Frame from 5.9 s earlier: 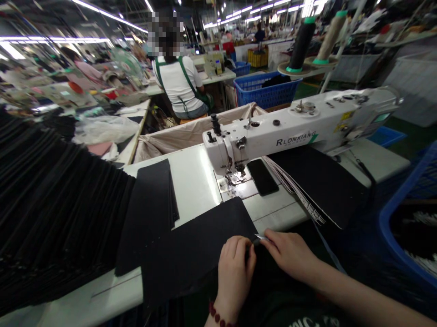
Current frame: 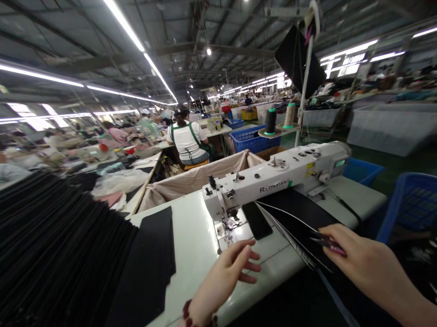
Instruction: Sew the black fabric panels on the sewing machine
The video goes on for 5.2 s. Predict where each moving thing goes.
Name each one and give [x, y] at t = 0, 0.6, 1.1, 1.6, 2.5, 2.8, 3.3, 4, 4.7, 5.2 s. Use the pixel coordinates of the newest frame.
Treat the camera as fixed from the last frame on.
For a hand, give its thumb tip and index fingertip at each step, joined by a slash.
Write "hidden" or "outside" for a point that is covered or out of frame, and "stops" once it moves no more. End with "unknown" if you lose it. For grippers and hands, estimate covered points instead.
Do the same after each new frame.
black fabric panel: [307, 221] hidden hidden [222, 283] [226, 293] [216, 298] [223, 283] stops
thread snips: [329, 243] [352, 301] [323, 268] [319, 281] [237, 252] [226, 246] [234, 250] stops
right hand: [327, 254]/[321, 245] [339, 302]/[343, 315] [314, 273]/[310, 278] [315, 280]/[310, 284] [244, 256]/[232, 245] [230, 242]/[220, 230] [240, 248]/[229, 235] stops

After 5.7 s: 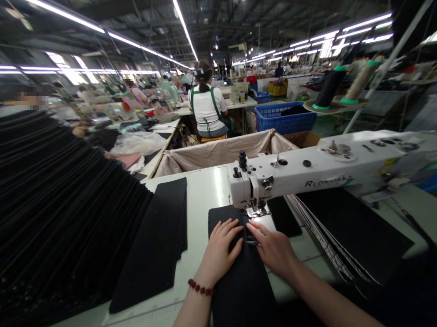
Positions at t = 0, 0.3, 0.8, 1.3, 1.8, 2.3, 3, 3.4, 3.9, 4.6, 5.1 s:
black fabric panel: [239, 263] [237, 253] [234, 238] [227, 219] [224, 205] [221, 197] [221, 196] [221, 197] [217, 263] [212, 282] [225, 279]
thread snips: [253, 243] [252, 242] [253, 242] [253, 241] [254, 241] [254, 242] [254, 241] [254, 242] [254, 244] outside [329, 301]
left hand: [240, 240]/[245, 228] [239, 240]/[245, 228] [237, 239]/[243, 228] [235, 237]/[240, 227] [235, 236]/[240, 226] [234, 234]/[237, 218] [234, 233]/[236, 217] [234, 233]/[234, 216] [252, 319]/[245, 263] outside [289, 298]/[291, 287]
right hand: [262, 243]/[247, 225] [262, 242]/[247, 225] [262, 243]/[248, 226] [262, 243]/[249, 227] [263, 243]/[249, 227] [264, 244]/[249, 228] [263, 243]/[249, 228] [262, 243]/[249, 228] [261, 249]/[247, 233] outside/[269, 305] [326, 302]/[323, 301]

